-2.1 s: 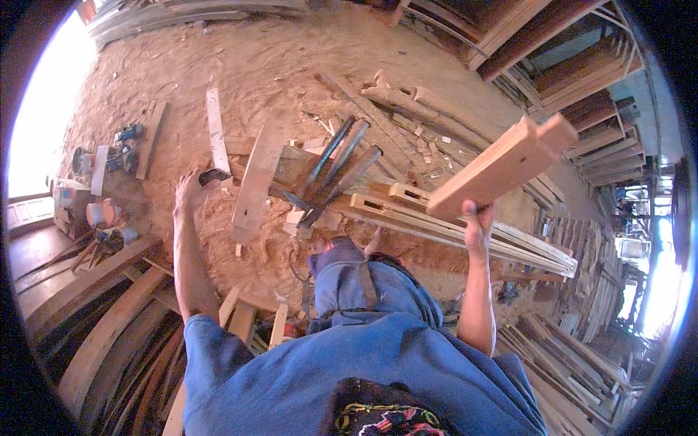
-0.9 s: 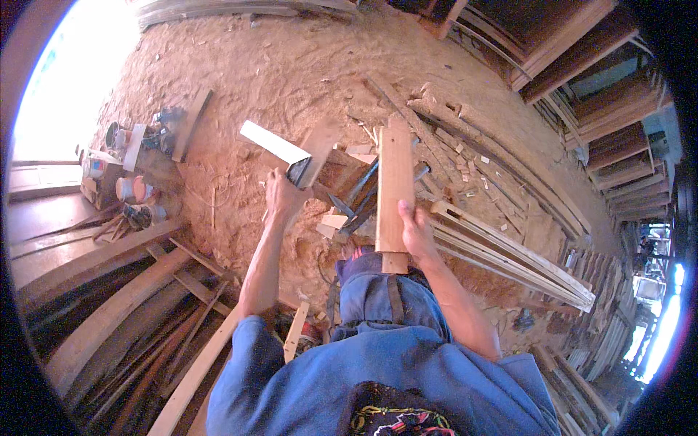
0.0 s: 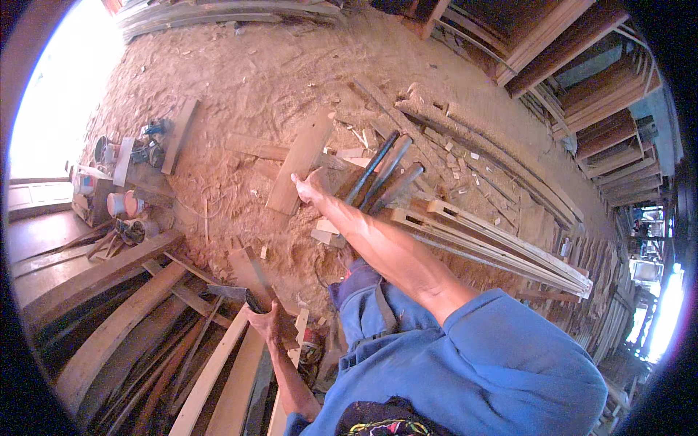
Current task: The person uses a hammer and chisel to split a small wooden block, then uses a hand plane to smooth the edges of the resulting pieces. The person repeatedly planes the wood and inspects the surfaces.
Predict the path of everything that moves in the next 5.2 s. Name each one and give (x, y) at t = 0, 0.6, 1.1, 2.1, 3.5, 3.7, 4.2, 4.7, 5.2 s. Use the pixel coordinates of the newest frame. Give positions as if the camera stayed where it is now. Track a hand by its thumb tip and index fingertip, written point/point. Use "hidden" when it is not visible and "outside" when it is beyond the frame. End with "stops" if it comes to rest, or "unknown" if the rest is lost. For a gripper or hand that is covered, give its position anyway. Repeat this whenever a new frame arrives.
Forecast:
tenoned wooden block with a knot: (256, 286) (256, 283) (268, 297) (261, 280) (597, 242) (594, 245) (597, 267) (593, 280) (591, 287)
metal try square: (234, 293) (231, 286) (243, 298) (232, 293) (599, 220) (596, 223) (600, 252) (593, 268) (589, 281)
hammer: (370, 171) (370, 171) (369, 198) (442, 198) (550, 366) (552, 364) (575, 351) (598, 323) (610, 289)
large wooden-handled chisel: (395, 189) (395, 189) (394, 181) (486, 172) (517, 384) (521, 381) (549, 368) (576, 340) (589, 298)
slim dark chisel: (387, 171) (387, 171) (395, 172) (505, 198) (547, 366) (549, 364) (572, 352) (587, 342) (599, 305)
left hand: (274, 300)/(253, 300) (269, 292)/(245, 295) (279, 303)/(257, 306) (283, 294)/(256, 297) (605, 252)/(603, 228) (599, 255)/(596, 233) (595, 277)/(597, 259) (588, 291)/(590, 275) (587, 299)/(586, 288)
right hand: (286, 175)/(319, 166) (380, 202)/(355, 183) (371, 196)/(361, 187) (445, 197)/(429, 167) (513, 373)/(520, 369) (517, 370)/(520, 369) (542, 357)/(544, 356) (572, 330)/(575, 328) (584, 285)/(587, 283)

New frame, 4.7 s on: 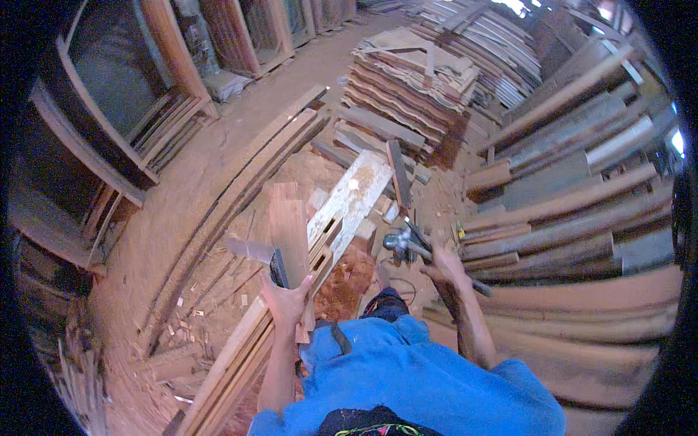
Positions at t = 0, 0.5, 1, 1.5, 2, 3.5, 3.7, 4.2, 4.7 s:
tenoned wooden block with a knot: (290, 251) (346, 198) (350, 184) (342, 182) (358, 191) (349, 223) (352, 232) (320, 249) (298, 252)
metal try square: (258, 253) (323, 215) (331, 204) (325, 207) (332, 201) (350, 208) stops
hammer: (420, 253) (353, 163) (357, 162) (357, 163) (360, 163) (340, 166) (343, 165) (345, 160) (400, 184)
large wooden-handled chisel: (445, 286) (388, 180) (387, 178) (385, 181) (383, 180) (388, 176) stops
slim dark chisel: (464, 279) (406, 170) (400, 173) (394, 176) (396, 179) (379, 184) stops
left hand: (308, 278)/(274, 264) (371, 217)/(337, 224) (374, 197)/(353, 209) (369, 197)/(350, 210) (374, 213)/(356, 218) (370, 234)/(345, 252) (373, 243)/(350, 259) (356, 250)/(328, 266) (319, 251)/(289, 256)
right hand: (425, 271)/(433, 247) (362, 179)/(364, 163) (366, 174)/(368, 166) (366, 174)/(369, 164) (366, 172)/(370, 164) (348, 174)/(350, 166) (350, 172)/(351, 162) (356, 163)/(354, 156) (405, 206)/(408, 203)

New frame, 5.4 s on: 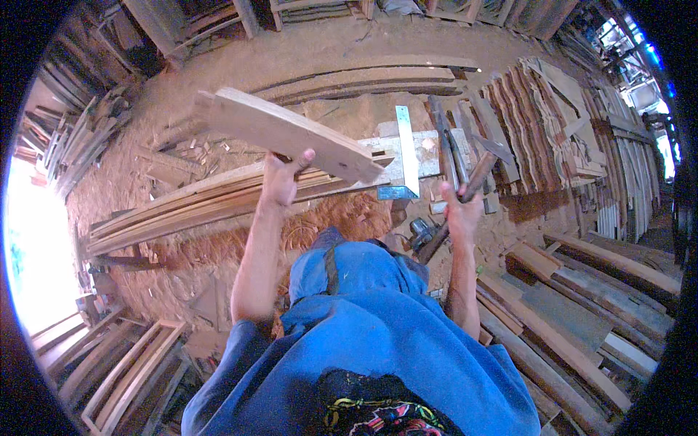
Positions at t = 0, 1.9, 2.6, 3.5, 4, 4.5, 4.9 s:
tenoned wooden block with a knot: (292, 135) (345, 141) (347, 137) (410, 145) (410, 146) (413, 138) (413, 138)
hammer: (480, 174) (434, 80) (407, 98) (495, 183) (476, 176) (491, 172) (482, 154)
left hand: (312, 154)/(297, 132) (345, 176)/(341, 158) (344, 174)/(342, 156) (417, 158)/(396, 140) (414, 162)/(405, 142) (464, 162)/(471, 154) (448, 160)/(450, 155)
right hand: (446, 182)/(459, 194) (443, 138)/(445, 117) (417, 150)/(427, 129) (478, 197)/(482, 199) (461, 190)/(467, 192) (472, 194)/(481, 190) (473, 162)/(473, 167)

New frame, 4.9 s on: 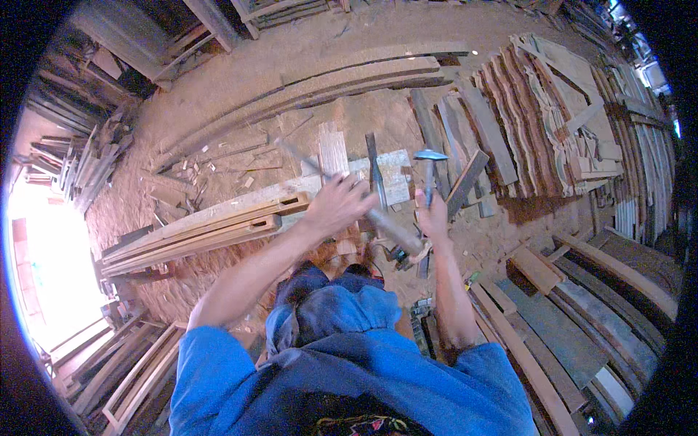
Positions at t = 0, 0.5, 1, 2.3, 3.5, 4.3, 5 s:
hammer: (430, 180) (404, 174) (383, 168) stops
large wooden-handled chisel: (360, 205) (334, 261) (338, 255) (277, 230) (275, 216) (312, 213) (340, 211)
left hand: (360, 206)/(364, 200) (333, 268)/(338, 256) (333, 261)/(334, 244) (298, 236)/(286, 222) (296, 214)/(282, 210) (306, 223)/(297, 205) (215, 216)/(200, 208)
right hand: (416, 192)/(422, 194) (398, 187)/(410, 174) (407, 194)/(412, 191) (225, 227)/(245, 231) (238, 199)/(248, 205) (328, 211)/(330, 185) (323, 223)/(331, 205)

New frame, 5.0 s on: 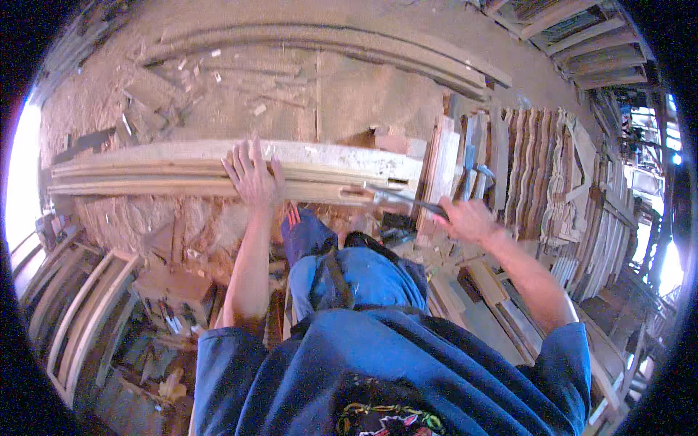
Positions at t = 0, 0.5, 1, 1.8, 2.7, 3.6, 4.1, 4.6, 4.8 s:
large wooden-handled chisel: (442, 210) (428, 213) (431, 219) (436, 219) (430, 209) (438, 207) (428, 216) (442, 218) (443, 216)
left hand: (275, 156)/(255, 138) (277, 159)/(261, 139) (283, 161)/(273, 141) (276, 161)/(266, 139) (277, 160)/(267, 140) (273, 161)/(263, 139) (274, 162)/(265, 141) (269, 161)/(261, 140) (270, 160)/(260, 138)
right hand: (434, 219)/(442, 204) (422, 219)/(427, 209) (399, 214)/(408, 207) (410, 219)/(426, 215) (388, 209)/(404, 202) (395, 207)/(409, 208) (384, 213)/(402, 207) (405, 212)/(422, 211) (406, 212)/(423, 215)

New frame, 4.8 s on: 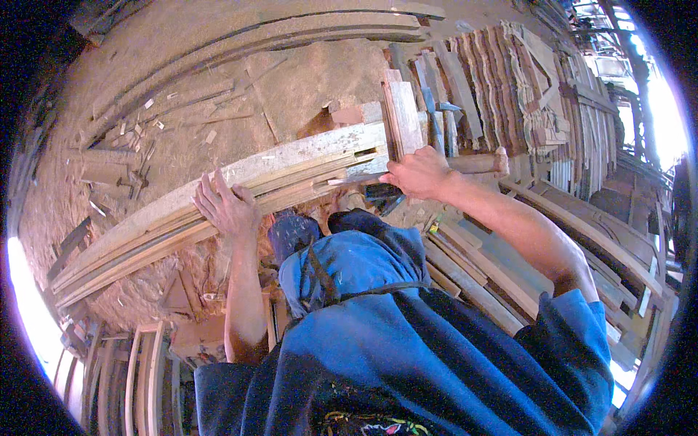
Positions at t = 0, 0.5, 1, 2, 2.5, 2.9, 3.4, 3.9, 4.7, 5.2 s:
large wooden-handled chisel: (423, 170) (408, 175) (420, 180) (417, 181) (413, 189) (422, 175) (421, 178) (415, 193) (423, 182) (409, 167)
right hand: (384, 180)/(403, 176) (363, 189)/(379, 180) (386, 185)/(403, 179) (389, 189)/(399, 172) (375, 196)/(387, 178) (389, 187)/(400, 174) (389, 187)/(399, 172) (374, 193)/(384, 182) (383, 184)/(403, 177) (396, 146)/(404, 139)

